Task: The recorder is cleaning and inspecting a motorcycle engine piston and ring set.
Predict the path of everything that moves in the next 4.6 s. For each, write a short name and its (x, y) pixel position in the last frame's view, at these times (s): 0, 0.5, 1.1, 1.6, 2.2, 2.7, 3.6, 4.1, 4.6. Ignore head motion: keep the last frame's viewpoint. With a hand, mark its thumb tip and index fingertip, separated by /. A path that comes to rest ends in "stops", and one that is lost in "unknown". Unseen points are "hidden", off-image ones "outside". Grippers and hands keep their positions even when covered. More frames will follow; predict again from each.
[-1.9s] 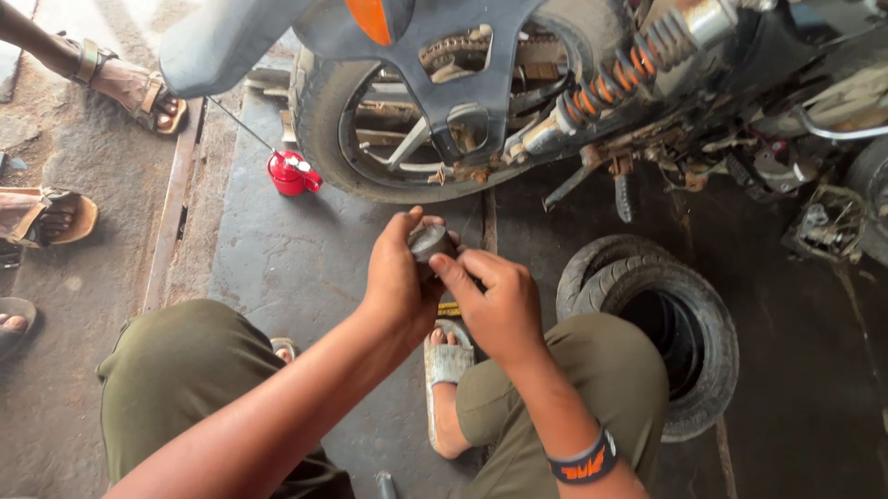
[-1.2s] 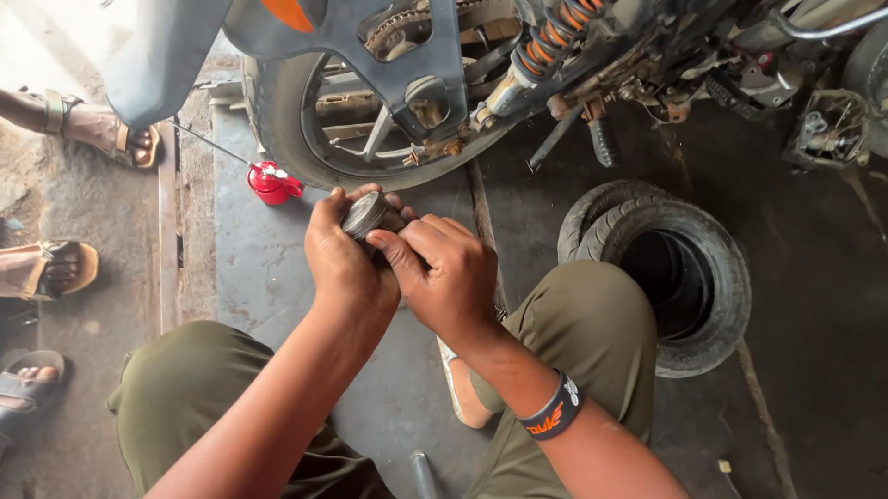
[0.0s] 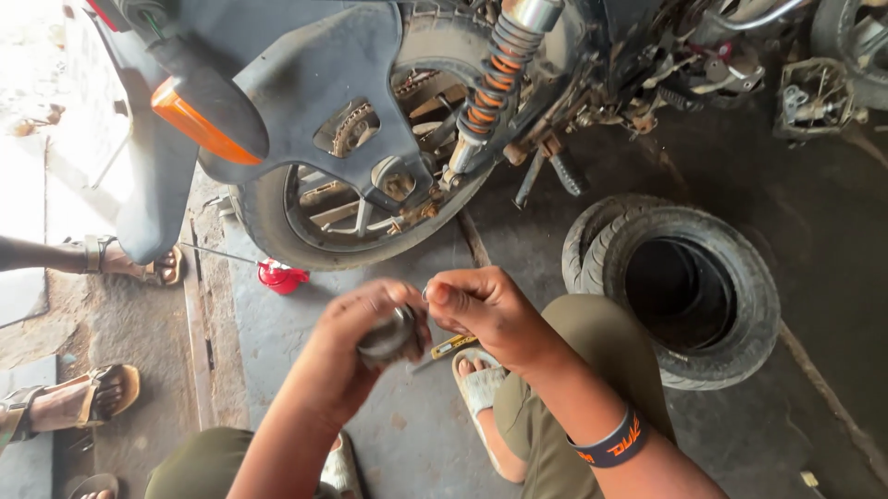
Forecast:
metal engine piston: (387, 335) (381, 327) (389, 323) (381, 292) (422, 284) (410, 283) (404, 286) (393, 286) (397, 283)
small green-handled screwdriver: hidden hidden (491, 290) (476, 282) (484, 264) (489, 298) (464, 313) (461, 311) (456, 316)
left hand: (387, 291)/(408, 299) (400, 297)/(408, 302) (405, 296)/(411, 287) (374, 284)/(370, 257) (430, 304)/(410, 258) (429, 308)/(407, 250) (385, 282)/(375, 275) (363, 277)/(371, 259) (371, 282)/(373, 254)
right hand: (437, 292)/(453, 324) (423, 305)/(436, 325) (427, 296)/(439, 274) (429, 286)/(448, 267) (442, 257)/(462, 237) (437, 288)/(440, 276) (416, 297)/(428, 290) (414, 293)/(420, 275) (413, 295)/(424, 276)

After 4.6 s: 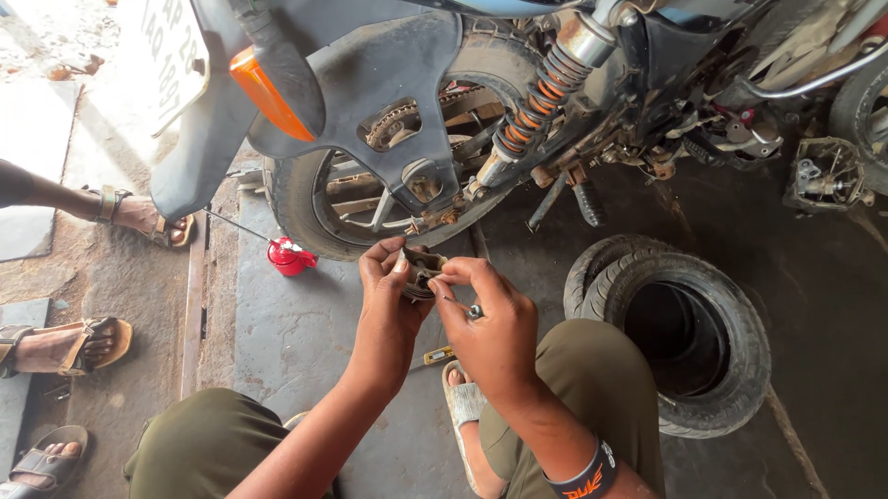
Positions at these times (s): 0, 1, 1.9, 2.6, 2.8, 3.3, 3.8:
metal engine piston: (420, 272) (430, 264) (410, 253) (402, 253) (400, 255) (417, 269) (425, 292)
small green-handled screwdriver: (475, 310) (483, 302) (470, 317) (429, 352) (452, 328) (501, 275) (508, 320)
left hand: (398, 265)/(402, 240) (426, 286)/(413, 223) (407, 270)/(390, 216) (405, 272)/(378, 198) (405, 270)/(384, 205) (415, 286)/(413, 241) (434, 310)/(426, 267)
right hand: (437, 284)/(452, 267) (449, 278)/(462, 264) (450, 283)/(448, 262) (450, 314)/(431, 268) (444, 303)/(436, 268) (467, 288)/(466, 269) (454, 312)/(455, 296)

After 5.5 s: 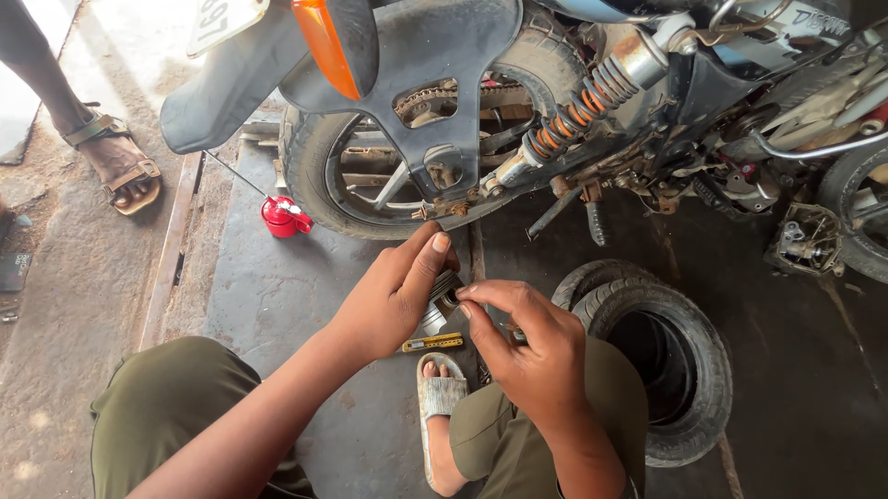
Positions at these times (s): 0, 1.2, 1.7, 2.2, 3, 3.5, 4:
metal engine piston: (443, 298) (440, 295) (462, 272) (455, 254) (453, 253) (462, 260) (462, 268)
small green-handled screwdriver: (516, 333) (486, 320) (505, 305) (540, 288) (516, 300) (516, 286) (513, 301)
left hand: (439, 237)/(449, 260) (446, 240)/(438, 251) (453, 281)/(474, 248) (439, 259)/(475, 221) (449, 257)/(475, 228) (455, 267)/(479, 237) (463, 273)/(484, 246)
right hand: (466, 304)/(472, 289) (468, 294)/(471, 286) (493, 279)/(492, 265) (532, 251)/(531, 245) (505, 306)/(507, 273) (503, 288)/(506, 261) (484, 285)/(495, 264)

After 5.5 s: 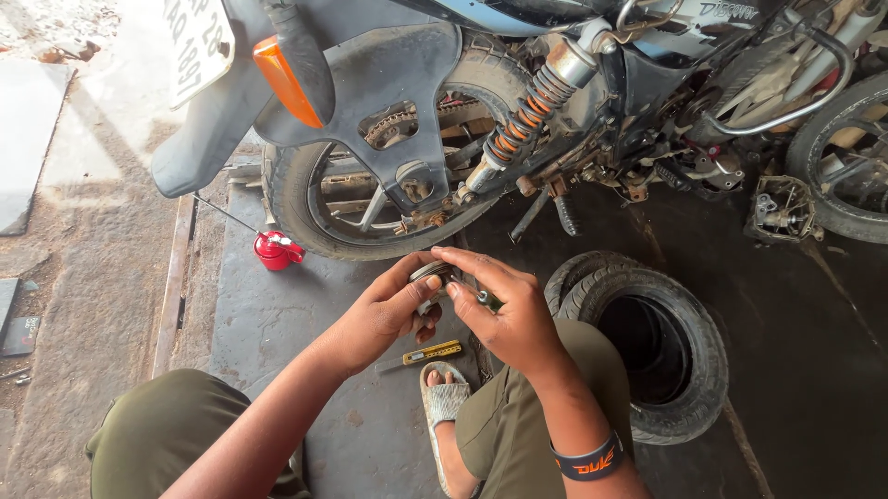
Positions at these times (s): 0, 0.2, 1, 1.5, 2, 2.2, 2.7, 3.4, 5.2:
metal engine piston: (431, 279) (429, 280) (434, 283) (437, 287) (433, 291) (431, 291) (431, 288) (432, 295) (446, 294)
small green-handled screwdriver: (483, 295) (476, 291) (485, 293) (493, 285) (501, 294) (493, 302) (487, 287) (487, 286) hidden
left hand: (434, 278)/(453, 260) (433, 277)/(451, 261) (441, 279)/(454, 268) (441, 281)/(456, 274) (417, 265)/(452, 266) (417, 263)/(452, 264) (423, 267)/(449, 266) (424, 269)/(449, 274) (437, 286)/(464, 282)
right hand: (455, 288)/(443, 251) (455, 288)/(440, 254) (459, 288)/(444, 260) (464, 279)/(448, 258) (461, 288)/(459, 268) (456, 292)/(452, 272) (445, 298)/(454, 277) (450, 296)/(460, 267) (606, 489)/(598, 485)

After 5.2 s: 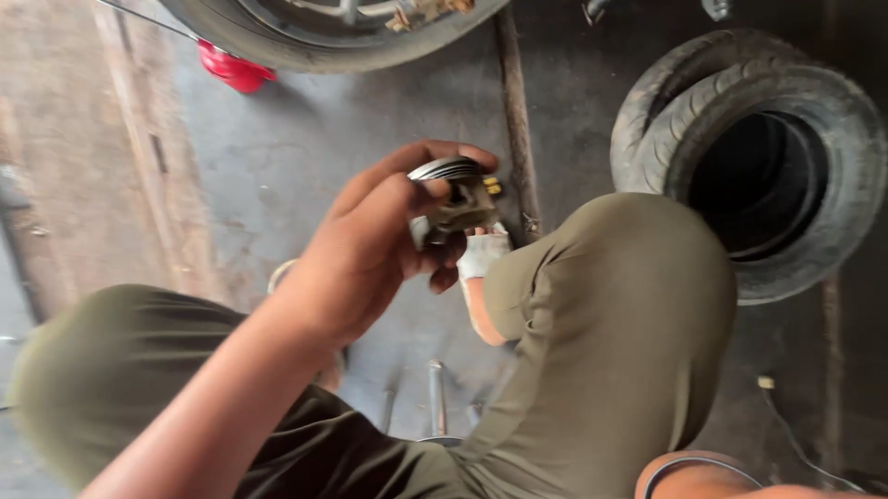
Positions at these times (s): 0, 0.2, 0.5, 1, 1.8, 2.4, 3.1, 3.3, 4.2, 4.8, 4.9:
metal engine piston: (454, 198) (430, 214) (442, 209) (434, 205) (389, 342) (380, 381) (379, 367) (379, 370) (352, 358) (325, 352) (326, 356)
small green-handled screwdriver: hidden hidden hidden hidden (560, 397) (455, 389) (433, 350) (437, 356) (400, 386) (373, 366) (374, 365)
left hand: (433, 190)/(490, 167) (402, 196)/(462, 171) (413, 198)/(471, 168) (408, 189)/(459, 158) (387, 382)/(420, 290) (388, 405)/(386, 346) (385, 386)/(387, 333) (386, 393)/(387, 337) (346, 379)/(357, 321) (306, 371)/(334, 314) (303, 372)/(334, 314)
right hand: (690, 465)/(678, 453) (592, 406)/(585, 400) (581, 381)/(571, 375) unknown

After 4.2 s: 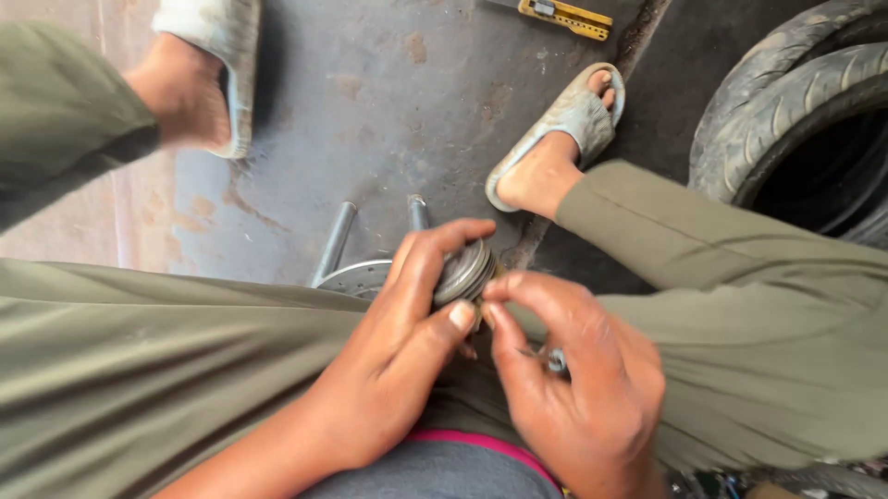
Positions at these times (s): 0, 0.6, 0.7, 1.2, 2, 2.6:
metal engine piston: (465, 276) (439, 253) (440, 261) (437, 254) (432, 245) (432, 246)
small green-handled screwdriver: (556, 360) (551, 325) (560, 328) (529, 267) (483, 294) (484, 292)
left hand: (458, 306)/(481, 224) (408, 269)/(463, 201) (404, 269)/(465, 202) (428, 275)/(468, 205) (430, 263)/(463, 198) (450, 277)/(441, 196)
right hand: (492, 301)/(527, 276) (472, 289)/(506, 246) (475, 292)/(519, 244) (521, 292)/(521, 232) (499, 305)/(497, 284) (496, 307)/(498, 292)

